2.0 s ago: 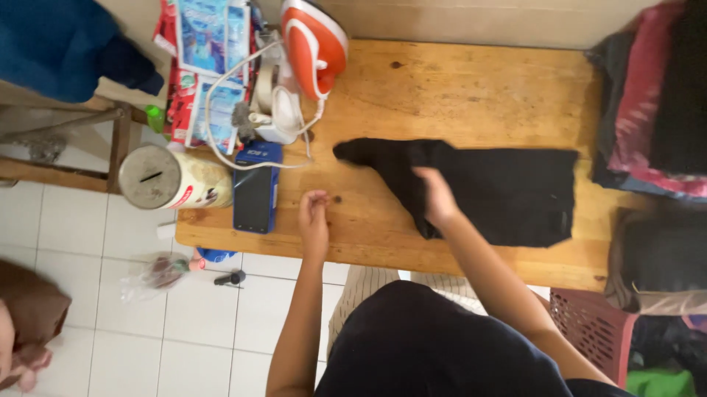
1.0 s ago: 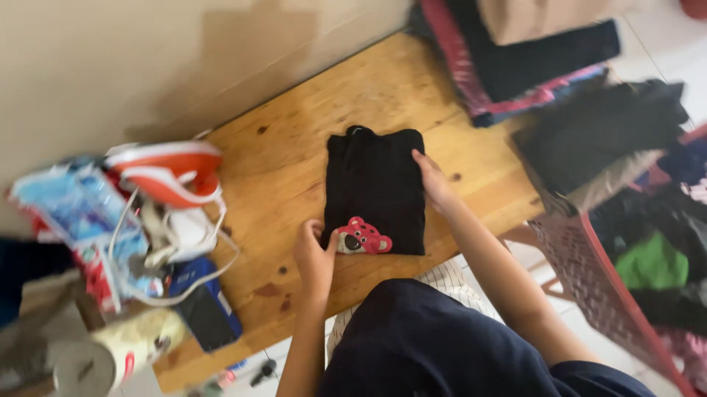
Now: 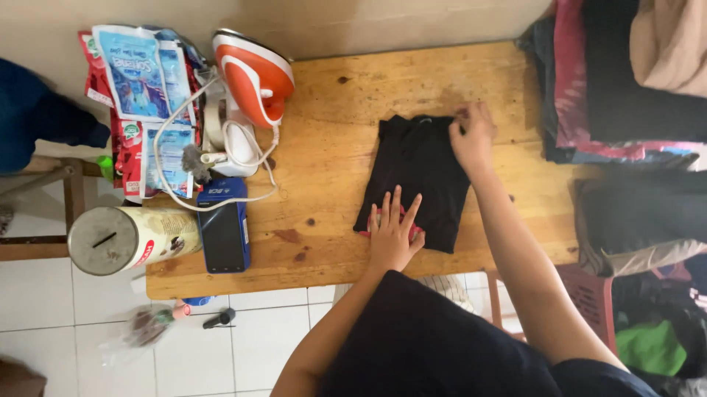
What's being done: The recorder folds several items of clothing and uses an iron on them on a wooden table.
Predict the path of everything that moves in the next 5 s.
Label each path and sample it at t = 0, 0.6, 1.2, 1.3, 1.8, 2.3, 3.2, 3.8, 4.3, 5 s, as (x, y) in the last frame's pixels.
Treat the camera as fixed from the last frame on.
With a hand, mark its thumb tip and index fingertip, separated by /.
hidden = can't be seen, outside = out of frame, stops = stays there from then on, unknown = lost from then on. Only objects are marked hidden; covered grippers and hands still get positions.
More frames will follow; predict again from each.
black T-shirt with pink bear print: (418, 182) (418, 186) (390, 181) stops
orange and white iron: (254, 77) (254, 77) (254, 77) (254, 77) (254, 77) (254, 77) (254, 77) (254, 77) (254, 77) (235, 73)
left hand: (423, 233)/(419, 194) (419, 237)/(415, 193) (371, 202)/(352, 172) (371, 202)/(351, 171) (356, 184)/(346, 158) (351, 185)/(338, 157) (352, 183)/(337, 157) (352, 185)/(336, 159) (353, 184)/(339, 160) (351, 186)/(327, 163)
right hand: (452, 121)/(455, 111) (403, 128)/(402, 113) (429, 129)/(440, 124) (429, 122)/(440, 116) (368, 183)/(363, 153) (405, 174)/(403, 144) (382, 179)/(385, 178) (528, 120)/(528, 126) unknown

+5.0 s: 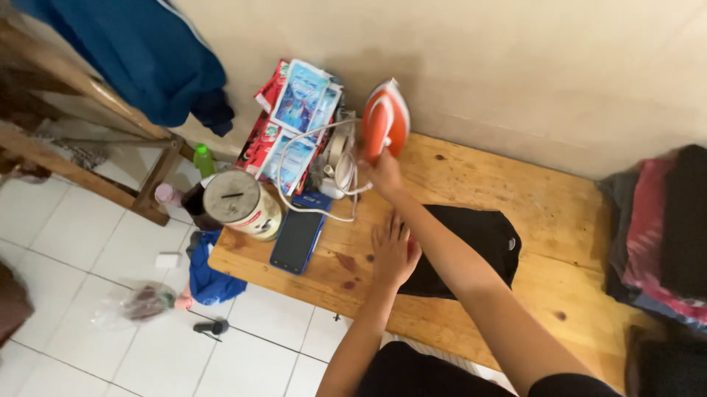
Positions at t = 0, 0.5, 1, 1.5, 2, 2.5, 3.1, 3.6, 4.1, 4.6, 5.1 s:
black T-shirt with pink bear print: (462, 249) (462, 249) (462, 249) (462, 249) (462, 249) (462, 249) (456, 258) (463, 291) (616, 274) outside outside
orange and white iron: (384, 121) (434, 252) (430, 245) (492, 252) (501, 241) (386, 123) (412, 111) (412, 111) (412, 111) (412, 111) hidden
left hand: (417, 245)/(407, 216) (396, 240)/(387, 215) (405, 235)/(400, 212) (401, 238)/(401, 213) (403, 243)/(400, 216) (404, 248)/(398, 222) (402, 248)/(402, 229) (442, 284)/(435, 260) (588, 269)/(591, 242) (685, 208)/(683, 169) (696, 290)/(701, 255)
right hand: (361, 163)/(371, 151) (448, 237)/(445, 246) (431, 234)/(432, 242) (507, 240)/(507, 253) (510, 231)/(500, 238) (373, 162)/(381, 139) (410, 242)/(413, 226) (480, 323)/(507, 318) (672, 327)/outside outside outside

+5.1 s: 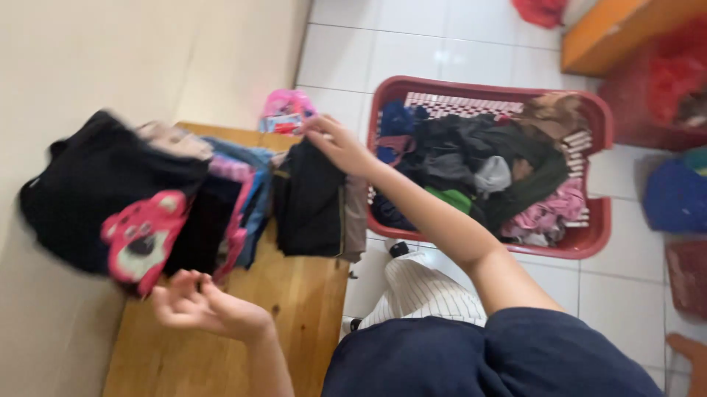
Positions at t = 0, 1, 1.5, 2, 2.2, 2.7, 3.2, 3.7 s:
dark shirt with blue stripes: (447, 138) (447, 138) (447, 138) (419, 146) (415, 150) (429, 121) (383, 161) (380, 165)
black and grey polka-dot garment: hidden hidden (423, 174) (414, 183) (414, 183) (426, 184) (446, 196) (449, 199)
left hand: (207, 280)/(163, 289) (436, 206)/(440, 201) (408, 184)/(387, 176) (405, 212)/(392, 192) (393, 197)/(380, 184) (406, 181)/(388, 163) (379, 231)/(374, 221) (417, 160)/(411, 146)
right hand: (314, 136)/(306, 128) (405, 180)/(409, 145) (425, 211)/(423, 198) (425, 157)/(440, 131) (432, 151)/(437, 147) (475, 115)/(466, 126) (401, 211)/(393, 189) (433, 223)/(421, 208)

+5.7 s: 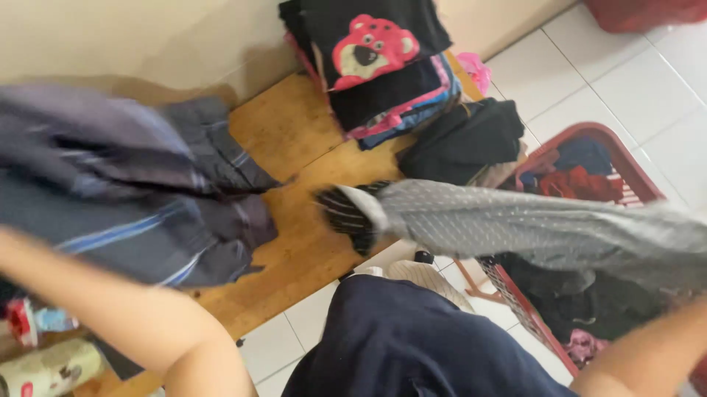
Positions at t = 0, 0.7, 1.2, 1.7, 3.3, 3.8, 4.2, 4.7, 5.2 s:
dark shirt with blue stripes: hidden (197, 199) (210, 199) (251, 215) (212, 208) (198, 129) (197, 276) (304, 216) (249, 244)
black and grey polka-dot garment: hidden (478, 192) (454, 258) stops

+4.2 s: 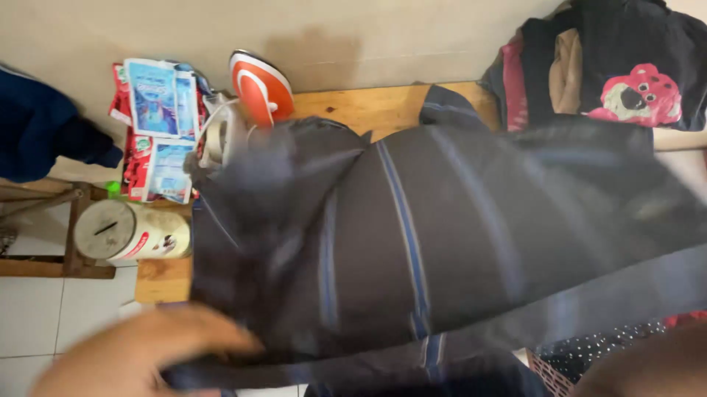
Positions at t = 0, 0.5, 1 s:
dark shirt with blue stripes: (414, 243) (404, 226) (374, 229)
left hand: (208, 392)/(235, 340) (375, 227)/(388, 216) (396, 208)/(403, 204)

